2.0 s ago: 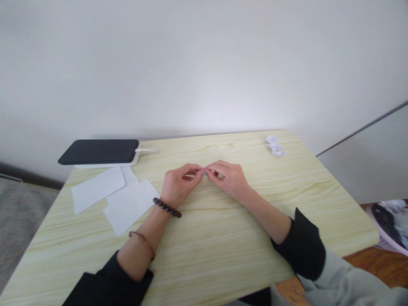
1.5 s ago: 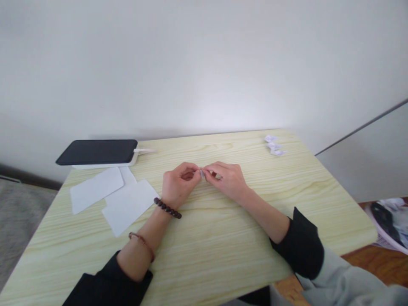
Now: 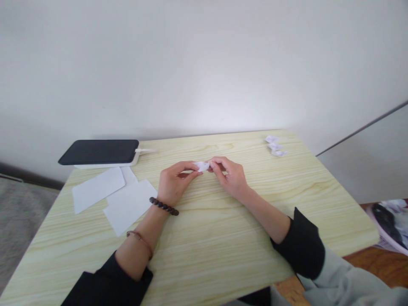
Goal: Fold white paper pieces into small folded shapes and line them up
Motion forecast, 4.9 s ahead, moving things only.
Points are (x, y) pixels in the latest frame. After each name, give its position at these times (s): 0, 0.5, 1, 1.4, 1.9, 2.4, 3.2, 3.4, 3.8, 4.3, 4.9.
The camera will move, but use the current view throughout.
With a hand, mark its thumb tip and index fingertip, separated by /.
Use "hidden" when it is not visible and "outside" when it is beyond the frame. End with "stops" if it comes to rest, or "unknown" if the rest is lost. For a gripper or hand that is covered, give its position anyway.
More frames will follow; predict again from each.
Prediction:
right hand: (212, 166)/(207, 165) (207, 174)/(204, 170) (205, 177)/(201, 174) (206, 173)/(204, 173) (206, 173)/(204, 174) (204, 172)/(205, 171) (207, 168)/(207, 168) (206, 174)/(201, 168) (206, 174)/(203, 172) (205, 173)/(204, 175) (206, 174)/(204, 176)

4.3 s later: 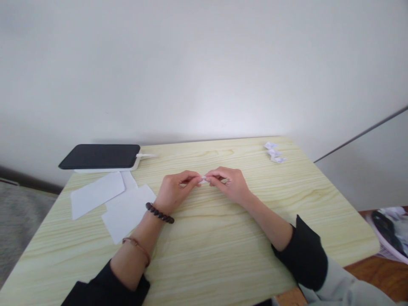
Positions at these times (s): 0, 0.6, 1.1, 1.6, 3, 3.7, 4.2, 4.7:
left hand: (201, 179)/(202, 180) (202, 181)/(204, 180) (201, 180)/(203, 179) (201, 182)/(203, 180) (204, 183)/(204, 184) (201, 175)/(199, 181) (201, 180)/(201, 168) (202, 178)/(201, 172)

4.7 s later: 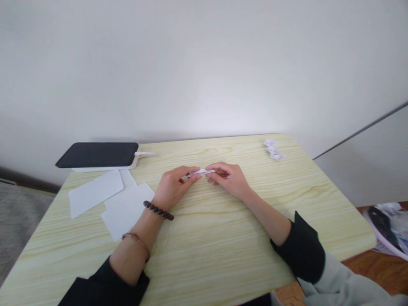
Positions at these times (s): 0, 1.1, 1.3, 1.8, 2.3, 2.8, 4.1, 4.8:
left hand: (201, 176)/(200, 170) (198, 172)/(199, 169) (198, 173)/(196, 171) (201, 176)/(198, 176) (202, 177)/(201, 179) (199, 173)/(197, 171) (199, 177)/(200, 178) (201, 179)/(201, 180)
right hand: (207, 176)/(205, 171) (208, 172)/(209, 173) (208, 171)/(209, 175) (206, 178)/(206, 179) (206, 179)/(207, 181) (209, 172)/(209, 174) (208, 176)/(207, 179) (206, 178)/(206, 180)

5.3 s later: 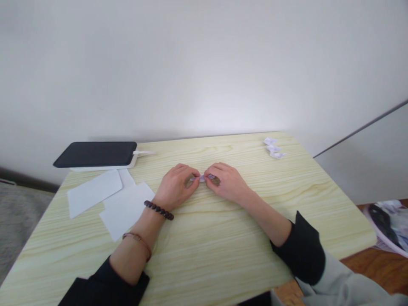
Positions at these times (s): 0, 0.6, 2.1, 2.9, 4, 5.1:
left hand: (198, 179)/(200, 178) (192, 176)/(197, 176) (201, 185)/(201, 185) (201, 184)/(201, 184) (197, 174)/(196, 169) (194, 173)/(196, 173)

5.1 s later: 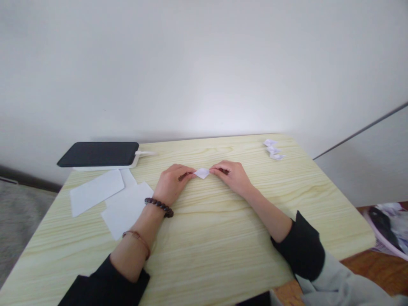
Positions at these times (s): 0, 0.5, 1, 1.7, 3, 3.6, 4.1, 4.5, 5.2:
small folded white paper boat: (202, 173) (202, 176) (202, 173) (257, 167) (282, 168) stops
white paper sheet: (97, 191) (97, 191) (97, 191) (97, 191) (97, 191) (100, 193) (102, 195) (106, 194) (110, 193)
left hand: (195, 173)/(197, 173) (197, 174)/(197, 176) (197, 174)/(196, 175) (205, 182)/(205, 169) (179, 195)/(180, 179) (119, 193)/(118, 179) (127, 192)/(114, 181) (114, 189)/(113, 182) (101, 186)/(103, 188)
right hand: (210, 171)/(208, 173) (207, 174)/(207, 177) (209, 171)/(208, 173) (265, 165)/(263, 169) (207, 174)/(204, 176) (194, 177)/(191, 178) (194, 178)/(190, 178) stops

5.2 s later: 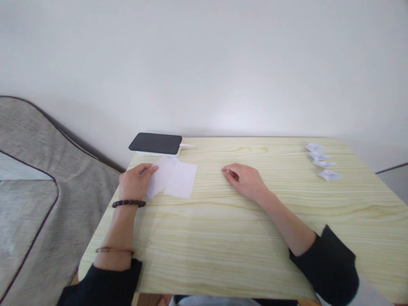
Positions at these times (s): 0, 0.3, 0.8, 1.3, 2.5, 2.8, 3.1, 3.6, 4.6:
white paper sheet: (161, 173) (160, 172) (161, 168) (164, 169) (189, 172) (182, 173) (186, 166) (231, 165) (232, 169)
left hand: (154, 166)/(154, 168) (153, 165)/(153, 166) (148, 162)/(146, 163) (159, 165)/(151, 166) (185, 167)/(184, 166) (176, 168)/(176, 167) (183, 159)/(180, 158) (226, 161)/(220, 163) (227, 165)/(225, 165)
right hand: (226, 173)/(222, 173) (225, 174)/(222, 174) (225, 174)/(222, 173) (225, 173)/(221, 173) (226, 173)/(222, 173) (226, 173)/(222, 173) (227, 172)/(223, 171) (237, 165)/(237, 169) (245, 162)/(231, 162)

